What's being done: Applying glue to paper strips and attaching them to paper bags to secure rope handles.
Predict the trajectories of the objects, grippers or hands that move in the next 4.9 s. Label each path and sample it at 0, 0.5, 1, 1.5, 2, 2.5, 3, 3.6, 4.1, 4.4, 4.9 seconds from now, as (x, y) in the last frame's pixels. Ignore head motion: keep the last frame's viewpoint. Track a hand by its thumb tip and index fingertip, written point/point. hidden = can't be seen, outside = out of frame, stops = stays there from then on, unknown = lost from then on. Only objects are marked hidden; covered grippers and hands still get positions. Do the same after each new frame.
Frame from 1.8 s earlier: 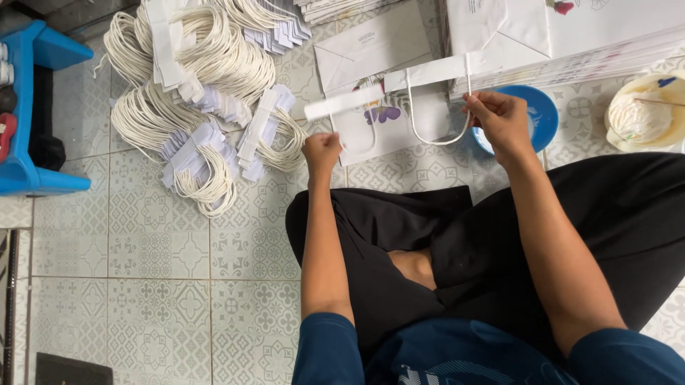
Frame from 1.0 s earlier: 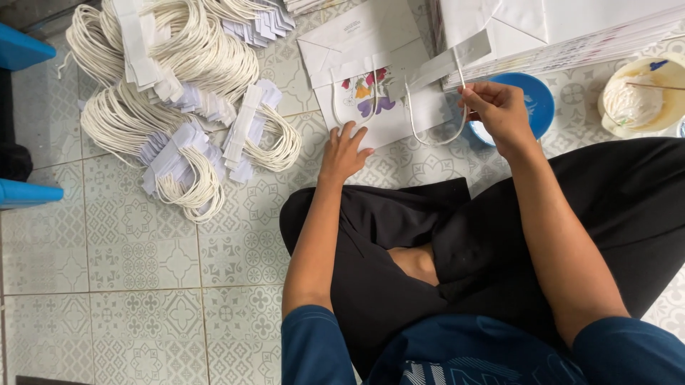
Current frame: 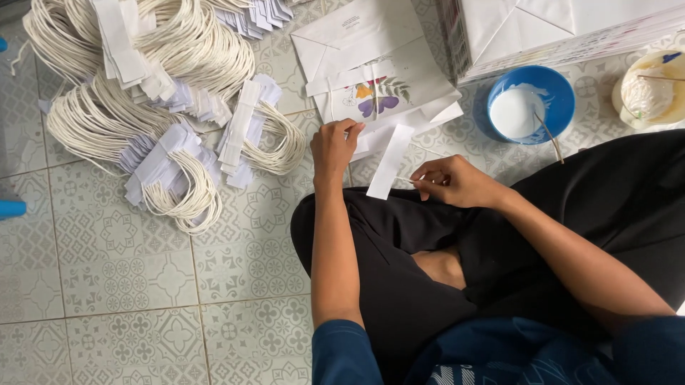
white rope handle with paper strip: (405, 169) (409, 151) (411, 140) (411, 141) (411, 141) (411, 141) (411, 141) (415, 149) (417, 155) stops
left hand: (361, 123)/(354, 135) (363, 120)/(358, 129) (368, 125)/(363, 136) (369, 133)/(363, 142) (372, 134)/(365, 142) (373, 134)/(365, 142) (373, 134)/(365, 142) (369, 146)/(364, 129) (360, 140)/(360, 123) (362, 139)/(362, 120) (360, 122)/(339, 121)
right hand: (420, 186)/(415, 186) (415, 165)/(409, 163) (396, 161)/(398, 152) (407, 173)/(404, 164) (406, 172)/(404, 165) (405, 173)/(403, 166) (406, 174)/(402, 168) (406, 143)/(412, 117) (401, 141)/(409, 112) (383, 153)/(383, 129) (422, 137)/(420, 118)

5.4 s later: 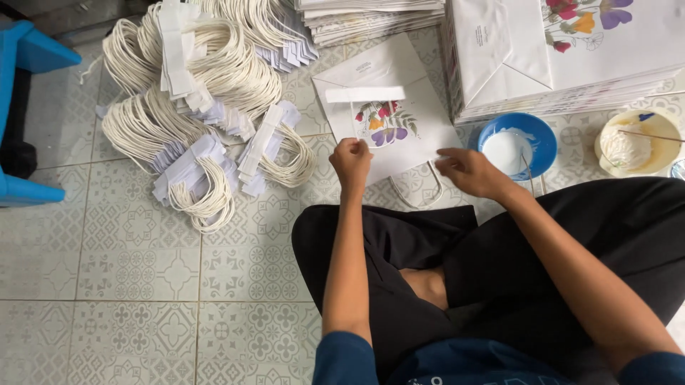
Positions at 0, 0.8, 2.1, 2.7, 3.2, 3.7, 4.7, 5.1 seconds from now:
white rope handle with paper strip: (370, 113) (491, 144) (463, 130) (498, 140) (474, 127) (467, 126) (474, 119) (474, 118)
thin glue brush: (528, 171) (528, 171) (528, 171) (545, 156) (551, 139) (547, 137) (529, 147) (532, 145)
left hand: (364, 143)/(364, 146) (423, 146)/(423, 138) (425, 146)/(428, 137) (458, 153)/(453, 140) (435, 147)/(429, 134) (435, 145)/(429, 130) (426, 144)/(419, 128) (426, 145)/(418, 129)
right hand: (442, 170)/(438, 152) (471, 164)/(470, 185) (558, 176)/(559, 149) (557, 170)/(550, 148) (588, 156)/(574, 148) (580, 149)/(572, 143) (567, 158)/(552, 152) (566, 158)/(555, 149)

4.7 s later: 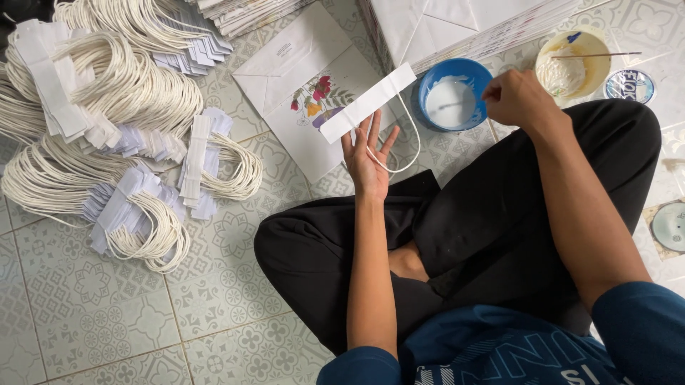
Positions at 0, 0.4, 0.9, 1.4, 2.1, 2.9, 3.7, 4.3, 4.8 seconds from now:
white rope handle with paper strip: (379, 122) (378, 122) (382, 125) (384, 130) (412, 130) (408, 128) (407, 126) (406, 128) (400, 127)
thin glue brush: (462, 103) (465, 100) (476, 84) (460, 83) (401, 116) (432, 97) (407, 113) (421, 106) (436, 95)
left hand: (357, 129)/(346, 111) (357, 130)/(345, 112) (359, 133)/(347, 115) (363, 135)/(346, 117) (391, 132)/(378, 109) (386, 133)/(376, 111) (389, 133)/(381, 111) (387, 132)/(382, 109) (379, 131)/(378, 111)
right hand: (501, 104)/(486, 101) (500, 103)/(488, 97) (512, 87)/(500, 81) (492, 89)/(497, 81) (433, 111)/(432, 105) (464, 101)/(465, 92) (440, 109)/(434, 108) (449, 102)/(450, 102) (466, 98)/(464, 91)

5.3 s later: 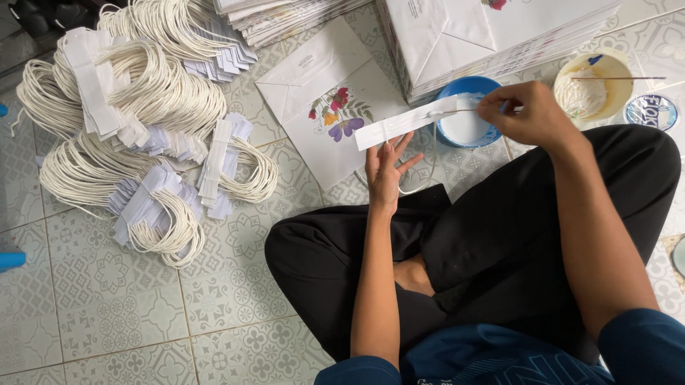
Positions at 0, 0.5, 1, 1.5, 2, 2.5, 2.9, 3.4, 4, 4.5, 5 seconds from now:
white rope handle with paper strip: (367, 182) (367, 182) (367, 182) (367, 182) (367, 182) (372, 188) (362, 187) (351, 187) (351, 187) (347, 161) (329, 124)
white rope handle with paper strip: (415, 141) (421, 142) (404, 141) (411, 132) (455, 89) (569, 46) (548, 64) (519, 67) (518, 75) (521, 69) (389, 211)
white floral paper bag: (334, 102) (334, 102) (334, 102) (334, 102) (334, 102) (328, 105) (295, 76) (323, 99) (329, 102) (332, 95) (325, 95)
thin glue brush: (452, 111) (430, 124) (484, 100) (485, 124) (487, 150) stops
left hand: (388, 144)/(387, 124) (400, 145)/(394, 124) (382, 145)/(371, 123) (384, 140)/(373, 120) (352, 153)/(329, 154) (311, 163)/(305, 158) (353, 108)/(336, 107) (319, 189)/(329, 170) (326, 177)/(334, 171) (328, 161)/(331, 151) (317, 137)/(318, 133)
right hand: (488, 115)/(484, 105) (462, 123)/(460, 119) (513, 106)/(518, 102) (446, 118)/(459, 116) (502, 78)/(495, 77) (590, 50)/(579, 48) (589, 48)/(578, 45) (578, 53)/(565, 50) (572, 57)/(563, 55) (542, 75)/(529, 78) (418, 219)/(405, 219)

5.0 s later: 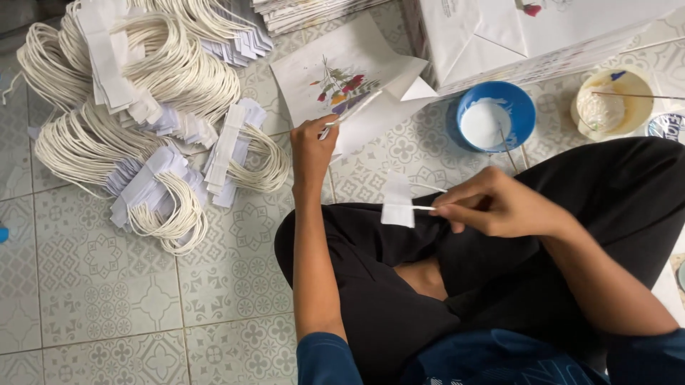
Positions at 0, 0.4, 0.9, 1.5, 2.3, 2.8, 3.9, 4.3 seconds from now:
white rope handle with paper strip: (351, 110) (366, 119) (381, 134) (376, 147) (381, 154) (383, 156) (388, 174) (392, 176)
white rope handle with paper strip: (415, 201) (384, 163) (382, 155) (385, 169) (390, 171) (391, 172) (393, 177) (394, 177)
left hand: (336, 123)/(338, 119) (337, 130)/(342, 123) (350, 138)/(355, 135) (349, 146)/(348, 146) (352, 147)/(351, 147) (355, 149)/(352, 147) (367, 181)/(368, 163) (374, 184)/(376, 176)
right hand: (445, 211)/(431, 210) (394, 178)/(392, 182) (367, 170)/(368, 166) (406, 159)/(413, 151) (416, 155)/(417, 154) (415, 155)/(417, 154) (418, 154)/(420, 152) (411, 164)/(415, 157)

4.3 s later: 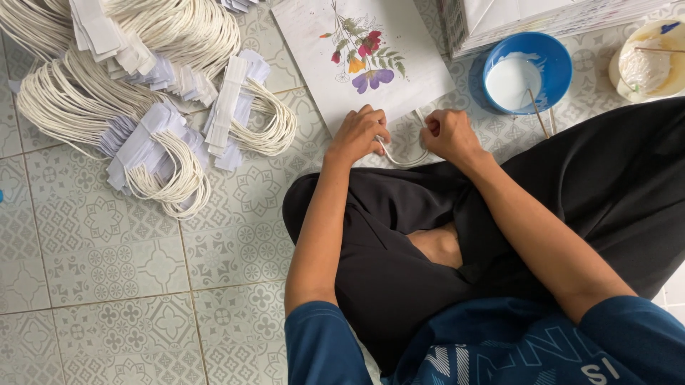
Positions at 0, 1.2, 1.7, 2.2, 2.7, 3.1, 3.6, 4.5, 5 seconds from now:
white rope handle with paper strip: (406, 147) (415, 135) (415, 135) (415, 135) (397, 150) (388, 156) outside outside outside
white floral paper bag: (362, 49) (362, 49) (362, 49) (362, 49) (359, 56) (344, 32) (330, 95) outside outside
left hand: (383, 155)/(385, 145) (361, 122)/(361, 119) (361, 124)/(356, 119) (373, 127)/(358, 118) (369, 131)/(354, 120) (358, 110)/(340, 108) (283, 184)/(248, 181) (488, 85)/(462, 20) (477, 73)/(469, 21)
right hand: (424, 133)/(428, 125) (362, 148)/(359, 117) (371, 140)/(375, 110) (374, 148)/(374, 122) (416, 94)/(435, 64) (407, 60)/(403, 39) (471, 94)/(436, 105) (640, 28)/outside (633, 32)/outside

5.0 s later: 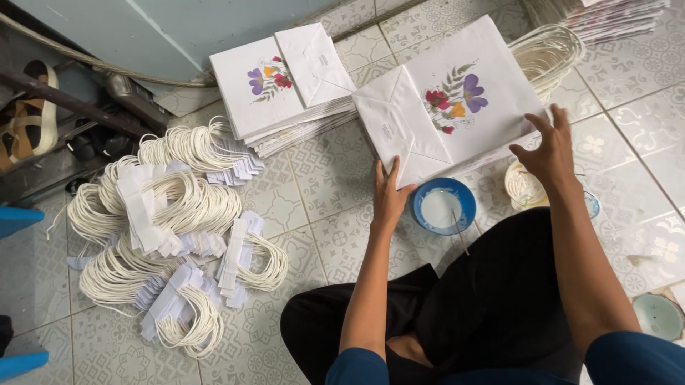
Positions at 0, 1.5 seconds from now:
white floral paper bag: (449, 102) (430, 121)
white floral paper bag with folded base: (281, 78) (276, 152)
left hand: (414, 188)/(398, 156) (269, 224)/(276, 220)
right hand: (514, 152)/(528, 116) (337, 135)/(336, 134)

